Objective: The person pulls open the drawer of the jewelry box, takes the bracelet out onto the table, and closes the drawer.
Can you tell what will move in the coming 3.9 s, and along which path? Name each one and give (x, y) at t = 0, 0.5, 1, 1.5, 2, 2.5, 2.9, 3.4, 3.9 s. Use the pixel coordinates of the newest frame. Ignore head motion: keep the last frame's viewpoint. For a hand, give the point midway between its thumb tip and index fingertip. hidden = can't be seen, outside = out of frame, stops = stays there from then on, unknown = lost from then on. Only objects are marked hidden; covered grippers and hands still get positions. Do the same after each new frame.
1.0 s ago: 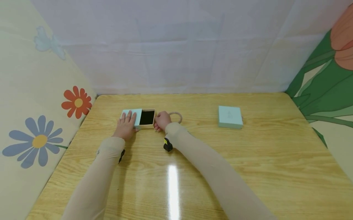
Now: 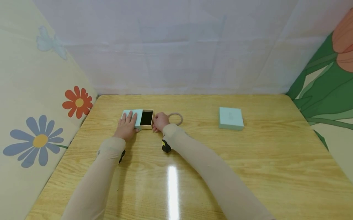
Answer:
right hand: (153, 121) (151, 121) (149, 121) (147, 122) (146, 122) (143, 122) (142, 122) (141, 126) (147, 124)

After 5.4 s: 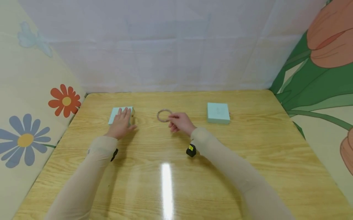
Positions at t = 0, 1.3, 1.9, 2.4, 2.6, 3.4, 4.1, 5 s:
right hand: (169, 119) (189, 121) (199, 120) (209, 119) (213, 118) (232, 112) stops

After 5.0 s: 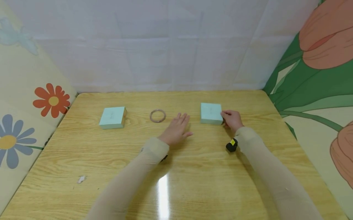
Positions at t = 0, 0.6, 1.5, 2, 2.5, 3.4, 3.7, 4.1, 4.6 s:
left hand: (192, 124) (197, 124) (213, 118) (213, 118) stops

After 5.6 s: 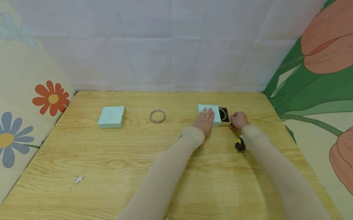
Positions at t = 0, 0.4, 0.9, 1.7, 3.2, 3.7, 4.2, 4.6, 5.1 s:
right hand: (234, 119) (235, 119) (237, 120) (238, 119) (239, 118) (240, 113) (232, 107) (229, 111) (230, 112)

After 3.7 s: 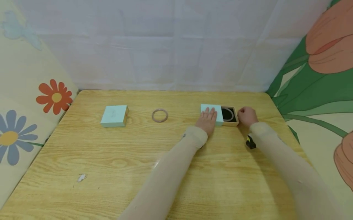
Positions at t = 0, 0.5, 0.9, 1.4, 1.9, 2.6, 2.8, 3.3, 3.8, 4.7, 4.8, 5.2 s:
grayish pink bracelet: (227, 114) (227, 114) (227, 114) (227, 113) (229, 113) (235, 114) (235, 114) (238, 116) (244, 116) (250, 117) stops
right hand: (242, 112) (235, 107) (232, 111) (232, 112) (238, 111) (242, 110) (243, 109) (249, 112) (254, 112) (260, 114) stops

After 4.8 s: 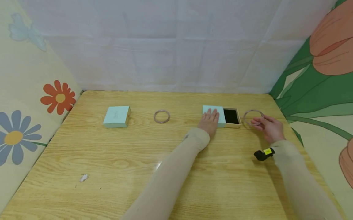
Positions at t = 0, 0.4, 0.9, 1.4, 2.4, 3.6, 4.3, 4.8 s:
grayish pink bracelet: (253, 119) (255, 119) (257, 120) stops
right hand: (263, 115) (264, 117) (265, 118) (266, 119) (269, 123) (267, 124) (263, 119) (252, 118)

